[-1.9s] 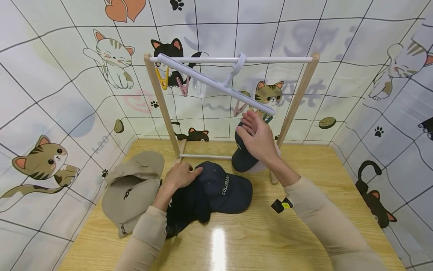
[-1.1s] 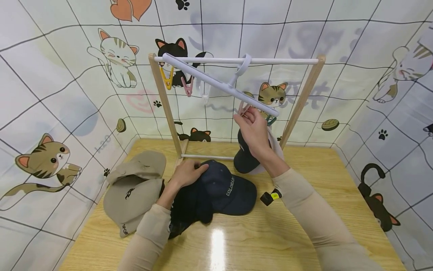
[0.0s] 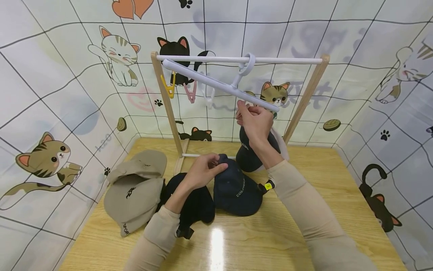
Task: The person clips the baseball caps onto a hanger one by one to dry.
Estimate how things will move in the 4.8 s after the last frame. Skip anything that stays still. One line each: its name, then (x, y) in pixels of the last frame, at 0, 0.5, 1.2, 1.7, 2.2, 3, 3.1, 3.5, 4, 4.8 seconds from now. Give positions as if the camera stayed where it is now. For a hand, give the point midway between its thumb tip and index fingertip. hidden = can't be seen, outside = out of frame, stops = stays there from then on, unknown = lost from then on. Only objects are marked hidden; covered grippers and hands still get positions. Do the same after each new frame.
navy Colorado baseball cap: (236, 188) (235, 189) (232, 192) (233, 192) (235, 189) (242, 177) (243, 174) (244, 165) (244, 162) (241, 157)
left hand: (228, 165) (229, 165) (239, 170) (244, 176) (246, 173) (250, 156) (250, 153) (247, 143) (244, 135) (238, 130)

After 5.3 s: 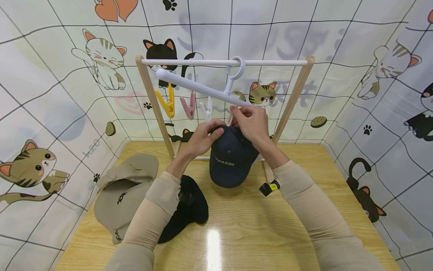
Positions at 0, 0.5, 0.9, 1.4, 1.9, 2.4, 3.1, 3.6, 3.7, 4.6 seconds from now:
left hand: (228, 128) (227, 127) (227, 126) (227, 125) (228, 123) (228, 121) (227, 121) (228, 121) stops

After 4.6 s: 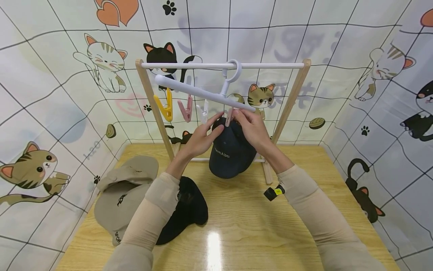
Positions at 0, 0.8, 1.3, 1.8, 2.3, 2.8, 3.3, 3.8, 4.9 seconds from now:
left hand: (225, 119) (205, 139) (199, 155) (196, 172) (192, 176) (189, 176) (186, 177) (191, 178) (198, 178)
right hand: (235, 111) (239, 116) (239, 120) (229, 122) (217, 122) (207, 116) (203, 114) (203, 111) (203, 107)

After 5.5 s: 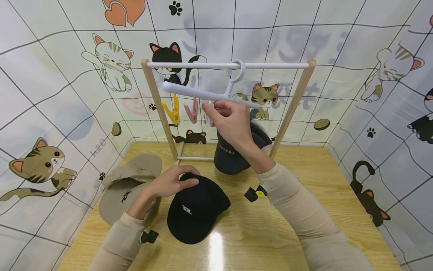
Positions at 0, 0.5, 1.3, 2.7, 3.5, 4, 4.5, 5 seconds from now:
black baseball cap with white logo: (196, 206) (205, 196) (214, 181) (219, 162) (219, 163) (218, 163) stops
left hand: (202, 181) (203, 177) (211, 164) (210, 137) (210, 137) (209, 136) (210, 134) (209, 132)
right hand: (208, 107) (210, 109) (212, 110) (215, 111) stops

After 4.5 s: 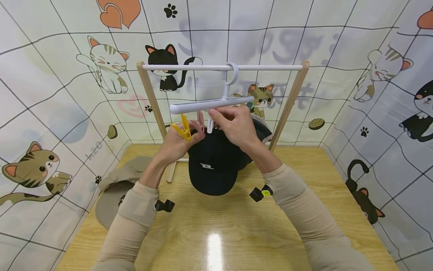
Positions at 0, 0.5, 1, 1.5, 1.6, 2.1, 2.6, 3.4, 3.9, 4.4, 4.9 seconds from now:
left hand: (207, 135) (205, 133) (205, 130) (206, 130) (206, 130) (203, 132) (203, 130) (207, 126) (196, 131) (170, 139) (155, 159)

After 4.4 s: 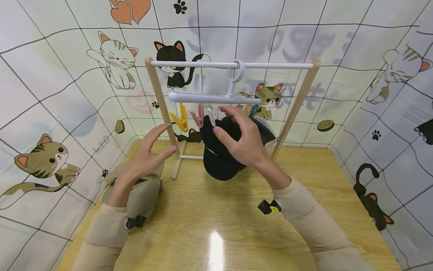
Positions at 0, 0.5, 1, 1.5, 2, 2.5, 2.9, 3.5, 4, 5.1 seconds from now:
beige SPORT baseball cap: (139, 200) (139, 200) (139, 200) (139, 200) (133, 202) (134, 202) (138, 206) (148, 214) (163, 214) (195, 200)
left hand: (176, 136) (161, 155) (168, 177) (168, 189) (165, 195) (161, 199) (158, 200) (163, 197) (175, 189) (189, 181)
right hand: (220, 118) (218, 119) (207, 122) (202, 118) (198, 118) (200, 118) (198, 117) (198, 117) (198, 116) (201, 113)

